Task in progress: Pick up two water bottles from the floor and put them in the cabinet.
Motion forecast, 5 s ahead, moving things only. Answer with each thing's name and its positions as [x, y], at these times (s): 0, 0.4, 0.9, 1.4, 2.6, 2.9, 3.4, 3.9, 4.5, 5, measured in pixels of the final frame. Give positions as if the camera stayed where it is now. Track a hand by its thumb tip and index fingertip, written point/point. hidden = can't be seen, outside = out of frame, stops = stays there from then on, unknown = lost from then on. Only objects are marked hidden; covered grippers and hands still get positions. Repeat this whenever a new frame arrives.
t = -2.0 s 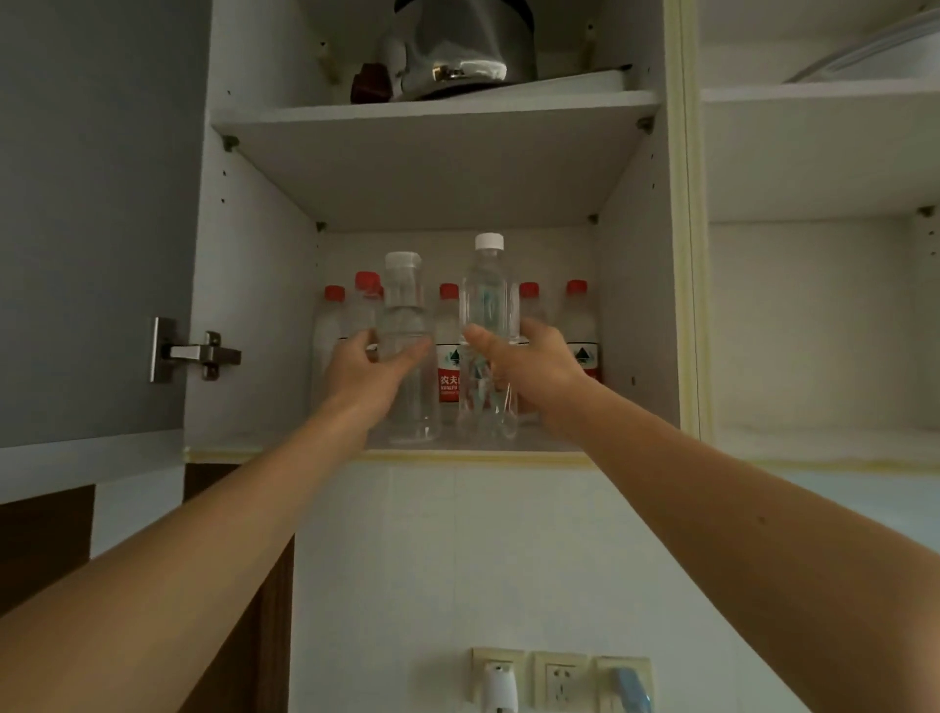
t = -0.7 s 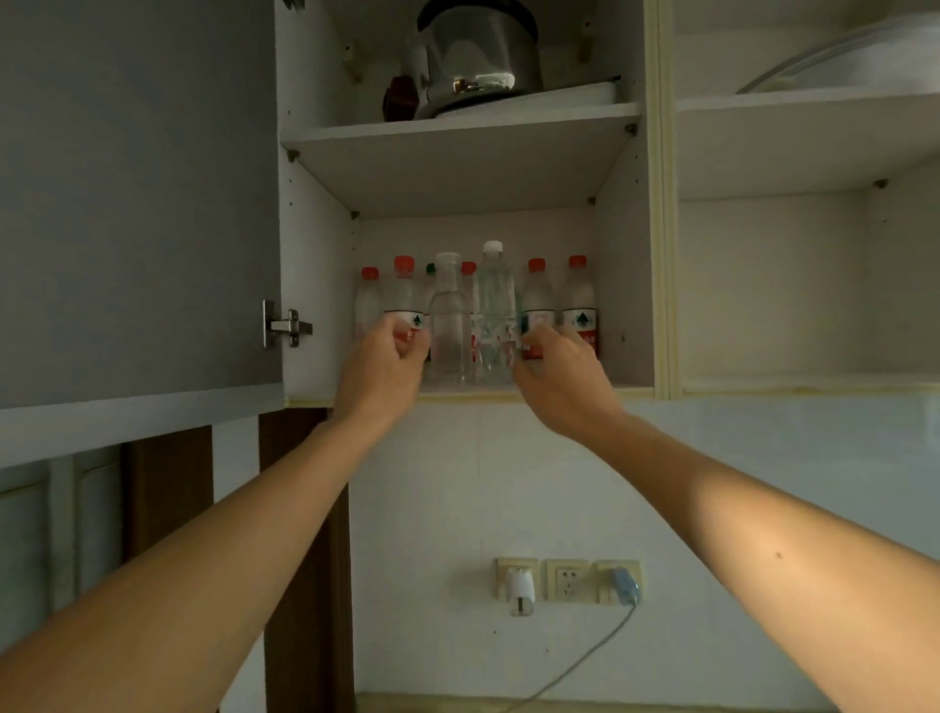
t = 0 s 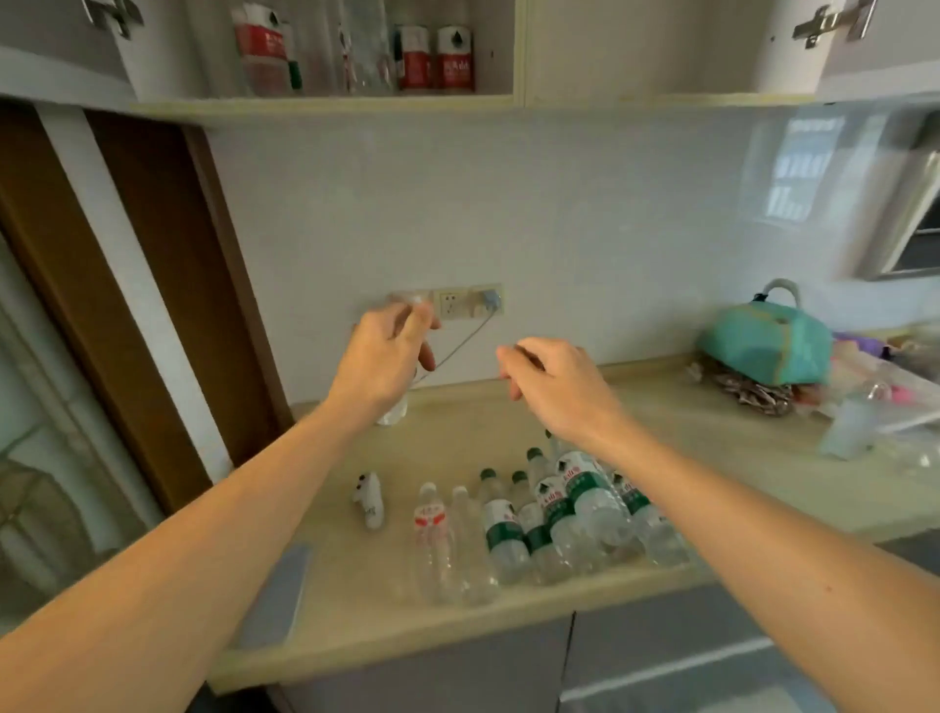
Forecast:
left hand: [423, 301]/[437, 328] [536, 576]/[543, 598] outside outside outside outside outside outside outside outside
right hand: [499, 345]/[513, 383] [603, 596]/[608, 626] outside outside outside outside outside outside outside outside

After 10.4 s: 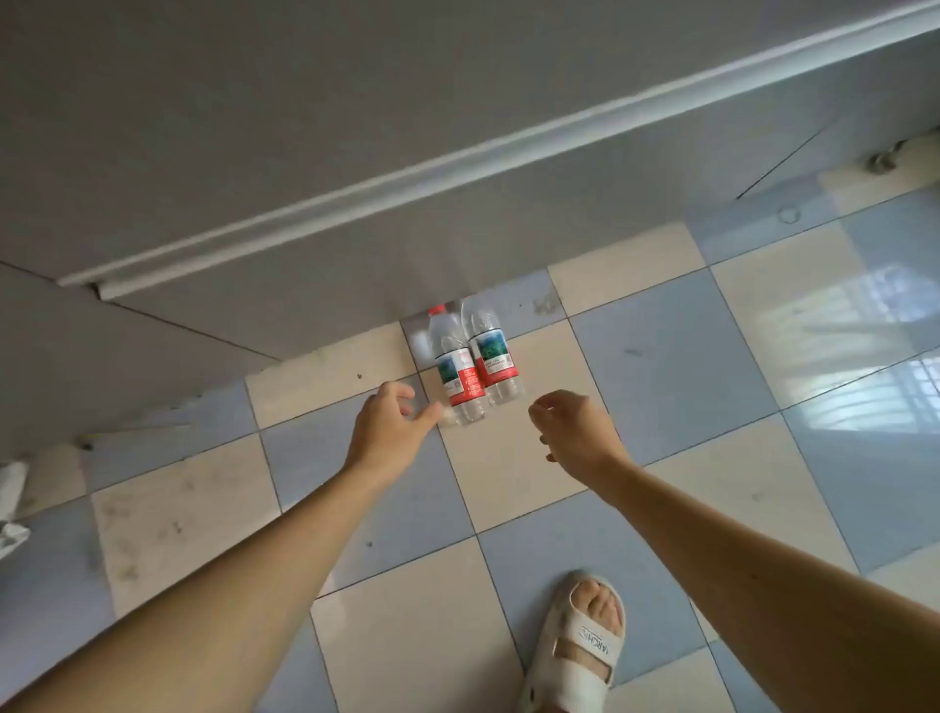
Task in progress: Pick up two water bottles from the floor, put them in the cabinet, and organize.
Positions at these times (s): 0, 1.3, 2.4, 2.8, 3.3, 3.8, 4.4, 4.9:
red-capped water bottle with red label: [457, 366] [453, 441] [428, 440] [425, 437] [234, 474] hidden hidden hidden
red-capped water bottle with red label: [491, 350] [489, 443] [488, 435] [484, 428] [394, 448] hidden hidden hidden
left hand: [438, 403]/[414, 396] [476, 429]/[442, 405] [448, 463]/[427, 426] [448, 455]/[425, 423] [302, 502]/[258, 435] unknown
right hand: [536, 408]/[532, 412] [481, 409]/[514, 386] [478, 458]/[504, 424] [464, 456]/[479, 413] [348, 512]/[377, 416] unknown

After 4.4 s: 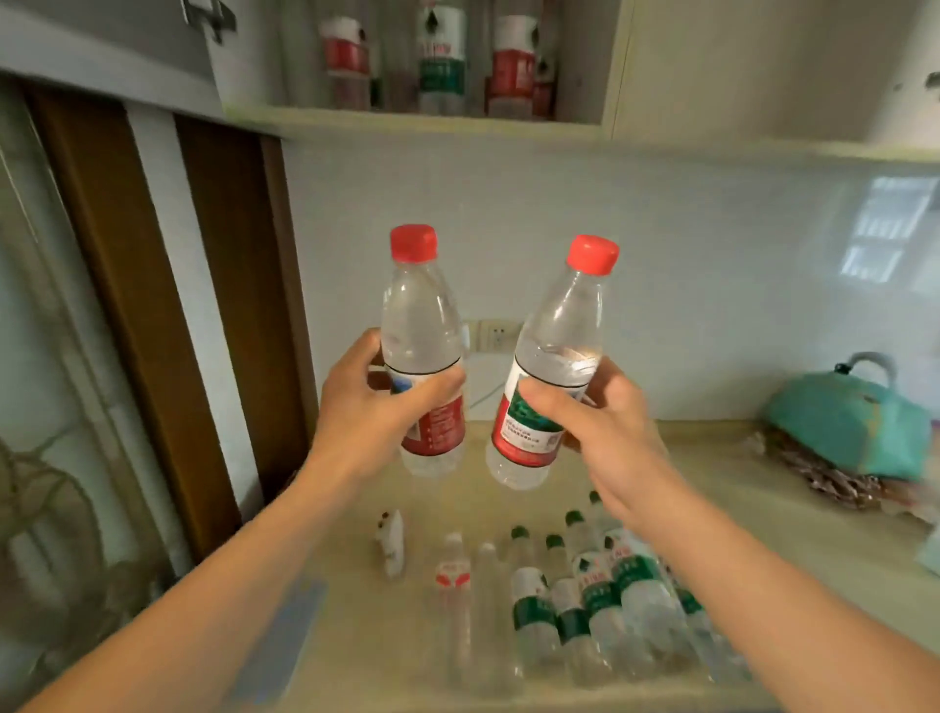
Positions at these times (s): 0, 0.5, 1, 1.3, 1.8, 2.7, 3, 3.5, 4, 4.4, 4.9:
clear unlabeled bottle with wide neck: hidden hidden hidden hidden hidden [407, 44] [407, 44] [407, 44] [407, 44] [404, 39] [380, 50]
red-capped water bottle with red label: [425, 353] [472, 0] outside outside [412, 16] [446, 19] [446, 19] [465, 24] [506, 25] stops
red-capped water bottle with red label: [551, 365] [605, 5] [551, 3] [540, 10] [542, 26] stops
red-capped water bottle with red label: [345, 47] [345, 47] [345, 47] [345, 47] [345, 47] [345, 47] [346, 37] [350, 40] [350, 36] [311, 38] [296, 39]
left hand: [460, 370]/[426, 334] outside outside [451, 13]/outside [430, 26]/[416, 1] [398, 8]/outside [379, 55]/outside [373, 76]/[345, 22] [374, 77]/[347, 21] [338, 75]/[312, 26] [321, 74]/[280, 43]
right hand: [525, 392]/[537, 354] [578, 12]/outside outside [512, 25]/[529, 16] [513, 53]/[545, 33] [516, 65]/[562, 2] [432, 54]/outside [439, 53]/outside [476, 51]/outside [374, 59]/[389, 10] [366, 68]/[383, 32]

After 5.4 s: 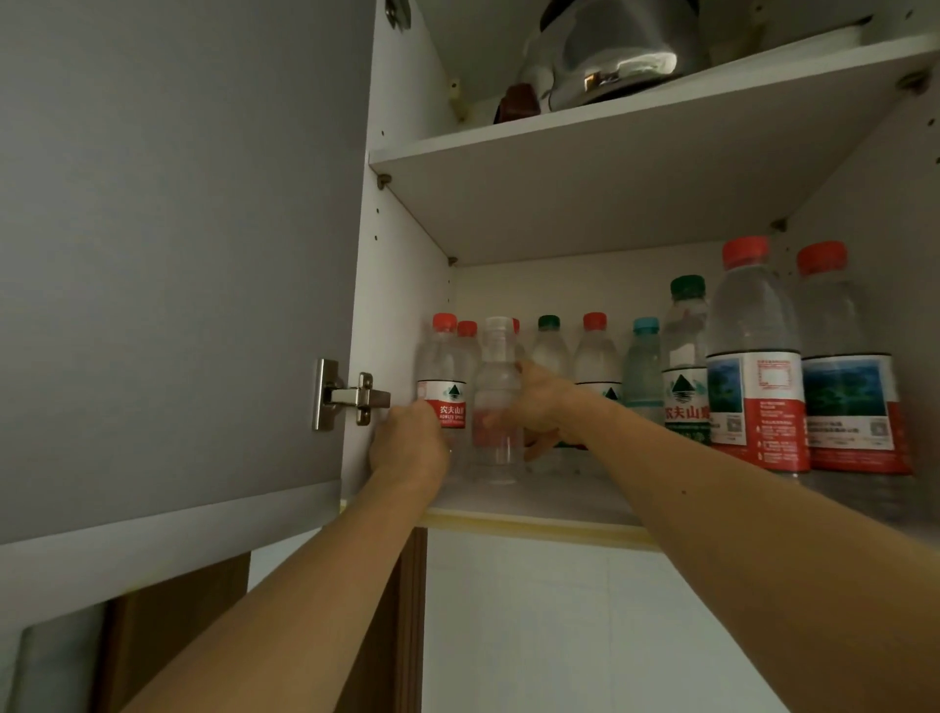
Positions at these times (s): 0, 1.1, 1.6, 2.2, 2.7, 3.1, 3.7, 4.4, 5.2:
red-capped water bottle with red label: [755, 379] [755, 379] [749, 378] [707, 378] [567, 385] [539, 387] stops
red-capped water bottle with red label: [849, 382] [849, 382] [852, 384] [819, 380] [676, 383] [598, 385] stops
left hand: [448, 436]/[428, 416] [570, 369]/[556, 378] [794, 414]/[715, 366] [749, 425]/[686, 371] [593, 423]/[556, 374] [562, 429]/[534, 385] [554, 463]/[550, 329] [572, 454]/[555, 341] [759, 416]/[688, 294]
right hand: [485, 429]/[497, 386] [626, 356]/[619, 319] [855, 400]/[888, 332] [806, 429]/[843, 377] [668, 437]/[677, 399] [585, 431]/[596, 406] [587, 435]/[597, 412] [589, 437]/[610, 411] [745, 425]/[776, 395]

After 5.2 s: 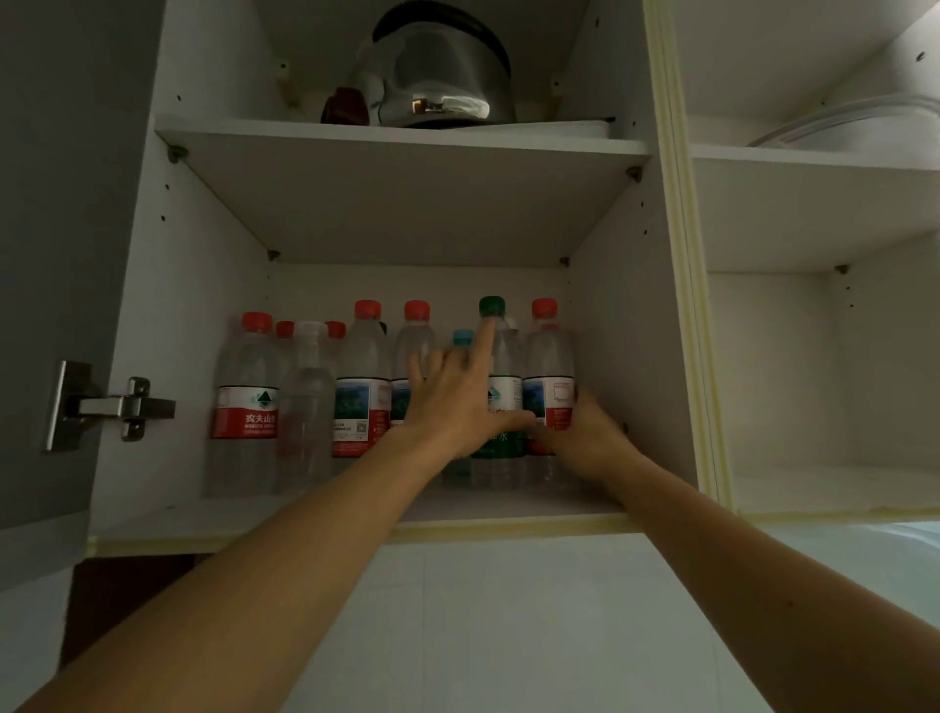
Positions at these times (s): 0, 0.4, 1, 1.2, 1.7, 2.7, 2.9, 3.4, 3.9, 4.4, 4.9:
green-capped water bottle with green label: [498, 394] [480, 393] [467, 395] stops
red-capped water bottle with red label: [548, 394] [560, 393] [559, 393] [564, 390] [585, 388] [583, 398] [583, 398] [583, 398] [583, 398] [580, 393] [564, 393]
left hand: [536, 417]/[489, 313] [513, 419]/[489, 317] [505, 433]/[497, 350] [505, 434]/[495, 347] [505, 435]/[494, 342] [507, 433]/[480, 331] [511, 435]/[481, 332] [490, 456]/[475, 334] [501, 454]/[479, 338] [507, 452]/[495, 344] [507, 450]/[494, 342]
right hand: [528, 424]/[551, 399] [538, 430]/[569, 395] [537, 440]/[540, 340] [530, 452]/[517, 386] [557, 434]/[539, 381] [510, 313]/[515, 304] [513, 311]/[517, 302] [515, 373]/[510, 307] [501, 391]/[513, 307] [603, 436]/[540, 331] [575, 472]/[538, 341]

